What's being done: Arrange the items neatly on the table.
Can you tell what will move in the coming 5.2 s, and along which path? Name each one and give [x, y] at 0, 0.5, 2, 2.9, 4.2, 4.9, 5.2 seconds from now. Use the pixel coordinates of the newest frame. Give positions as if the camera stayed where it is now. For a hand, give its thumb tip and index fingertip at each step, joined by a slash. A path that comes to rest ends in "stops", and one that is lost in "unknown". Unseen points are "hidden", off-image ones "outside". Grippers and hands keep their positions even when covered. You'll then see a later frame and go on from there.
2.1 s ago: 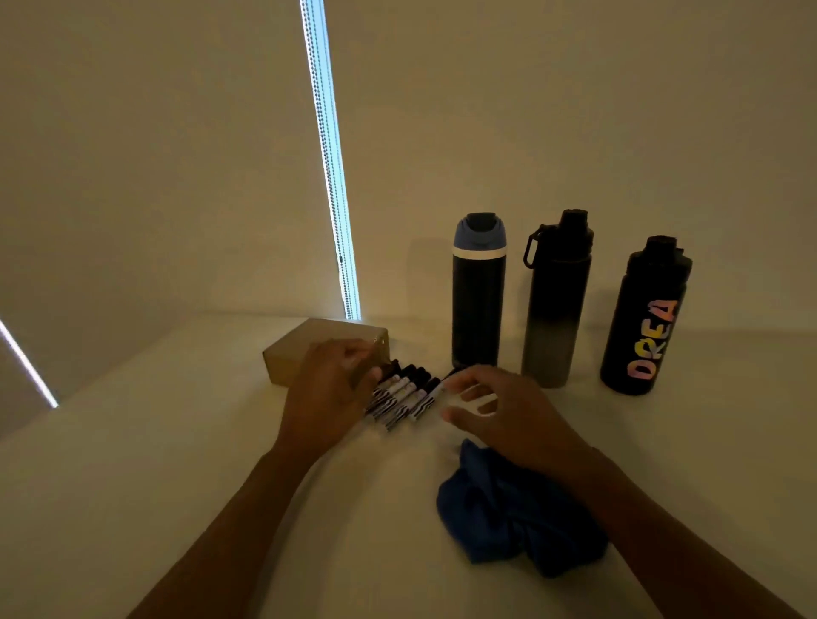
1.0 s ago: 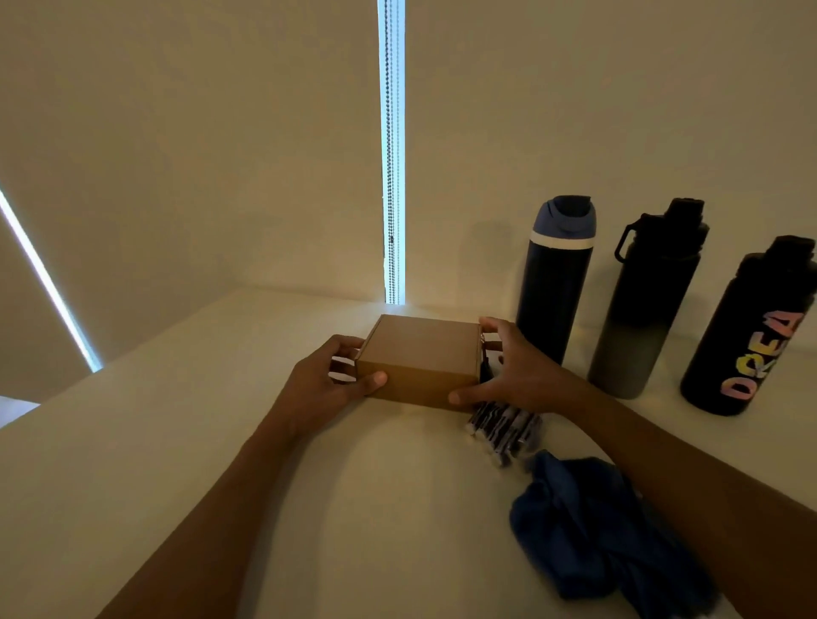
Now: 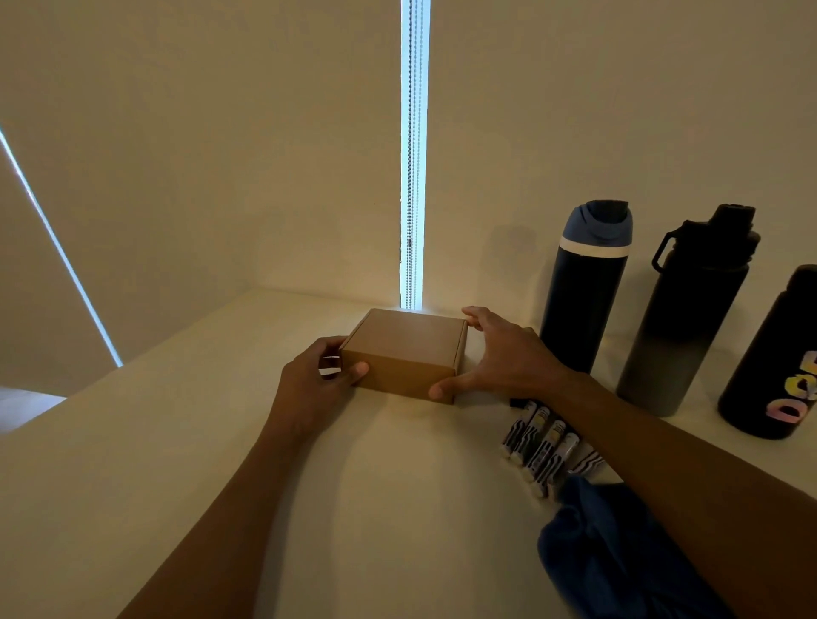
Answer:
navy bottle with blue lid and white band: [585, 291] [585, 291] [585, 291] [600, 290] [721, 312] stops
black-to-grey gradient bottle: [686, 313] [686, 313] [686, 313] [685, 311] outside stops
black bottle with colorful letters: [779, 357] [779, 357] [779, 357] [746, 318] outside stops
left hand: [362, 365]/[350, 339] [359, 363]/[346, 336] [628, 350]/[620, 325] [624, 375]/[639, 332] [706, 403]/[685, 363] [535, 376]/[535, 340] [492, 361]/[494, 338]
right hand: [437, 392]/[463, 307] [434, 391]/[462, 306] [710, 386]/[756, 365] [664, 359]/[700, 345] outside [624, 399]/[638, 379] [558, 397]/[564, 366]

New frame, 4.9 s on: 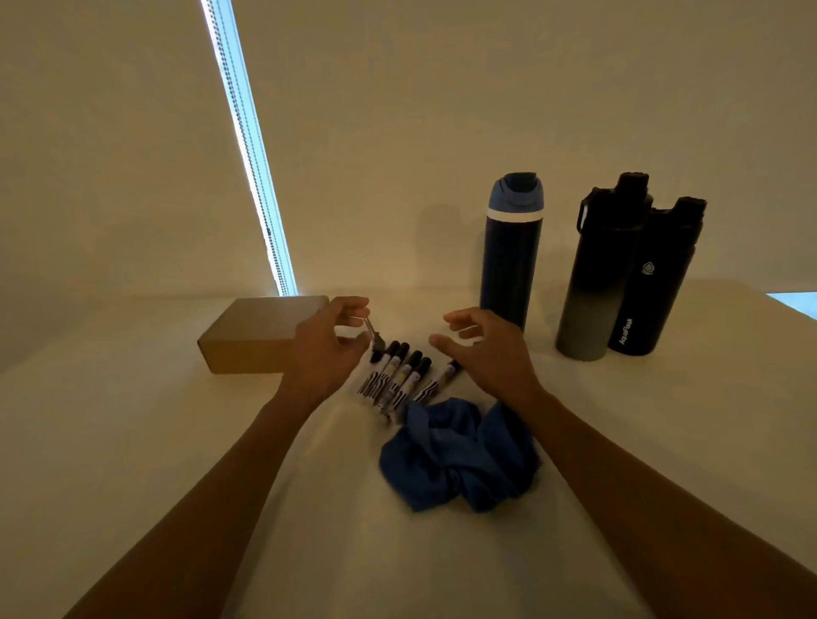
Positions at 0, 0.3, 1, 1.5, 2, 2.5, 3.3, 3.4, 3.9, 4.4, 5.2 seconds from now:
black binder clip: [377, 345] [377, 345] [395, 332] [497, 344] stops
white marker with black cap: [379, 369] [379, 369] [379, 369] [379, 369] [369, 363] [350, 354] [330, 344] stops
white marker with black cap: [388, 373] [388, 373] [388, 373] [388, 373] [385, 371] [387, 367] [358, 351] [355, 347] [349, 343] stops
left hand: [369, 333]/[365, 303] [331, 328]/[329, 308] [313, 351]/[303, 322] [368, 389]/[377, 369] [361, 399]/[361, 374] [349, 381]/[348, 364] [332, 370]/[331, 358] [334, 370]/[333, 356] [335, 365]/[332, 350] stops
right hand: [432, 336]/[446, 319] [385, 345]/[394, 320] [393, 327]/[395, 312] [483, 333]/[500, 305] [362, 402]/[393, 349] [360, 393]/[388, 342] [355, 377]/[358, 325] [351, 374]/[359, 317] [348, 370]/[359, 313] [350, 371]/[361, 313] [346, 371]/[354, 315]

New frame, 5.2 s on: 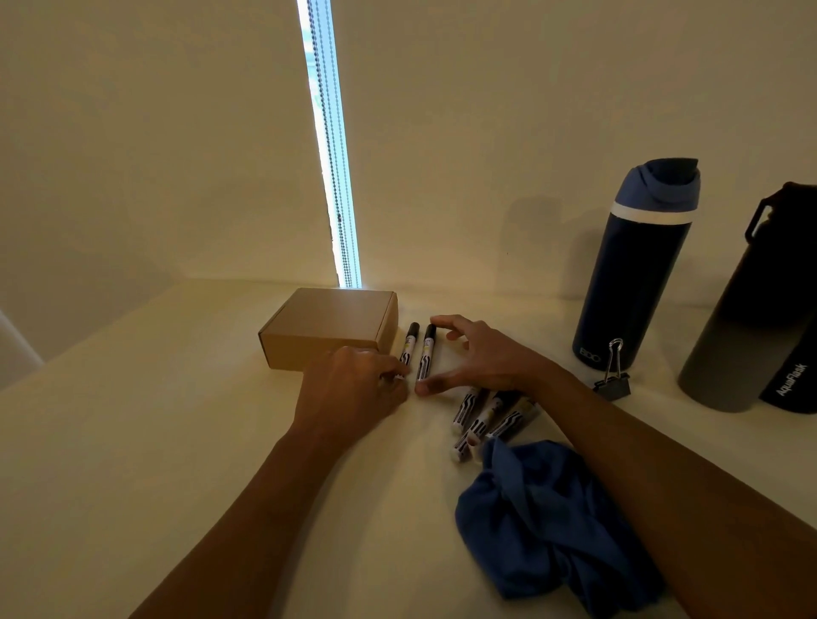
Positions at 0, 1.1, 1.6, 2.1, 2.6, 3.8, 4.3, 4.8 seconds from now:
white marker with black cap: [467, 408] [467, 408] [467, 408] [472, 387] [454, 373] [442, 354] stops
white marker with black cap: [483, 424] [483, 424] [487, 412] [485, 411] [495, 392] [461, 358] stops
left hand: [408, 373]/[408, 357] [409, 372]/[405, 354] [451, 427]/[453, 401] [456, 427]/[466, 407] [448, 404]/[451, 390] [439, 383]/[442, 364] [442, 384]/[439, 362] [449, 390]/[443, 362]
right hand: [422, 387]/[432, 318] [431, 376]/[440, 314] [470, 463]/[499, 367] [464, 464]/[497, 378] [481, 430]/[496, 360] [466, 398]/[468, 325] [466, 400]/[467, 321] [474, 373]/[476, 312]

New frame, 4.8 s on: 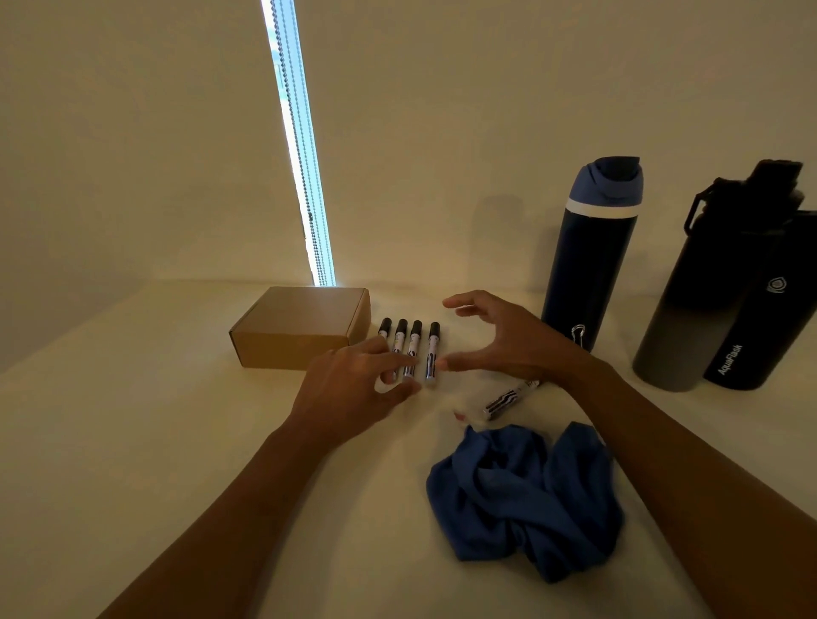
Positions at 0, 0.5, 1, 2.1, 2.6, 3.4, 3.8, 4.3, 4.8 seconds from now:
black binder clip: [578, 338] [578, 338] [578, 338] [578, 338] [578, 338] [588, 366] [514, 357] [499, 331] [499, 331]
white marker with black cap: [508, 401] [522, 407] [509, 407] [453, 349] stops
left hand: [419, 381]/[414, 355] [440, 391]/[430, 357] [441, 393]/[431, 359] [421, 379]/[411, 340] [367, 351]/[346, 313] [359, 360]/[348, 315] [362, 360]/[350, 316] [364, 362]/[350, 314] [417, 387]/[416, 359]
right hand: [442, 364]/[444, 306] [485, 409]/[528, 378] [494, 434]/[495, 373] [447, 383]/[458, 313] [466, 338]/[473, 293] [555, 368]/[592, 339] [505, 361]/[518, 342] [496, 338]/[511, 315] [432, 389]/[433, 359]

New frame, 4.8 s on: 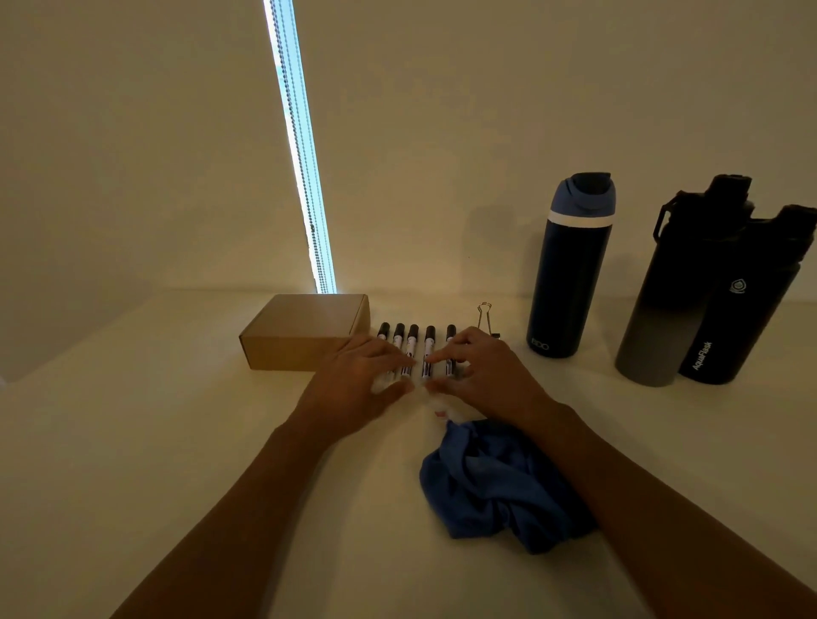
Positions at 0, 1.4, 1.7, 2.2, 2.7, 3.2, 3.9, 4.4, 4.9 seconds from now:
left hand: [412, 383]/[411, 358] [404, 376]/[411, 360] [404, 375]/[410, 358] [404, 377]/[409, 358] [407, 376]/[413, 360] [407, 377]/[411, 361] [405, 376]/[411, 362] [406, 375]/[409, 361] [403, 372]/[397, 339]
right hand: [426, 385]/[427, 358] [424, 380]/[423, 362] [423, 381]/[422, 358] [427, 382]/[423, 357] [427, 384]/[426, 357] [420, 380]/[417, 362] [422, 378]/[423, 363] [421, 380]/[422, 363] [451, 378]/[457, 356]

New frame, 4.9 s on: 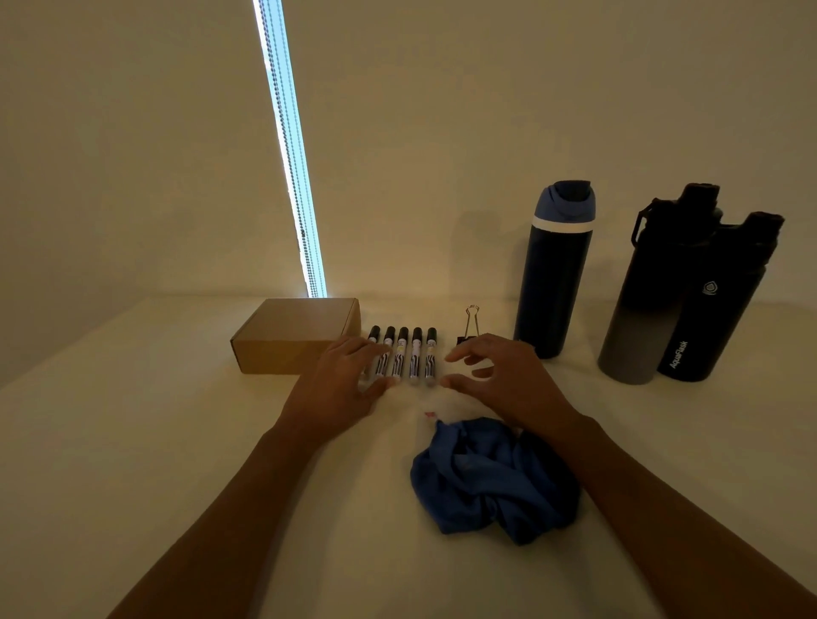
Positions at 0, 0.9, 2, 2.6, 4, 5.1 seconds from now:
black-to-grey gradient bottle: [657, 286] [657, 286] [657, 286] [657, 286] [618, 278] [612, 278]
left hand: [395, 374]/[389, 341] [385, 365]/[377, 329] [441, 373]/[425, 334] [503, 363]/[491, 331] [564, 336]/[506, 300] [540, 344]/[507, 304]
right hand: [442, 379]/[448, 358] [478, 350]/[481, 328] [528, 338]/[561, 311] [639, 353]/[664, 338] [597, 351]/[630, 320] [594, 354]/[627, 319]

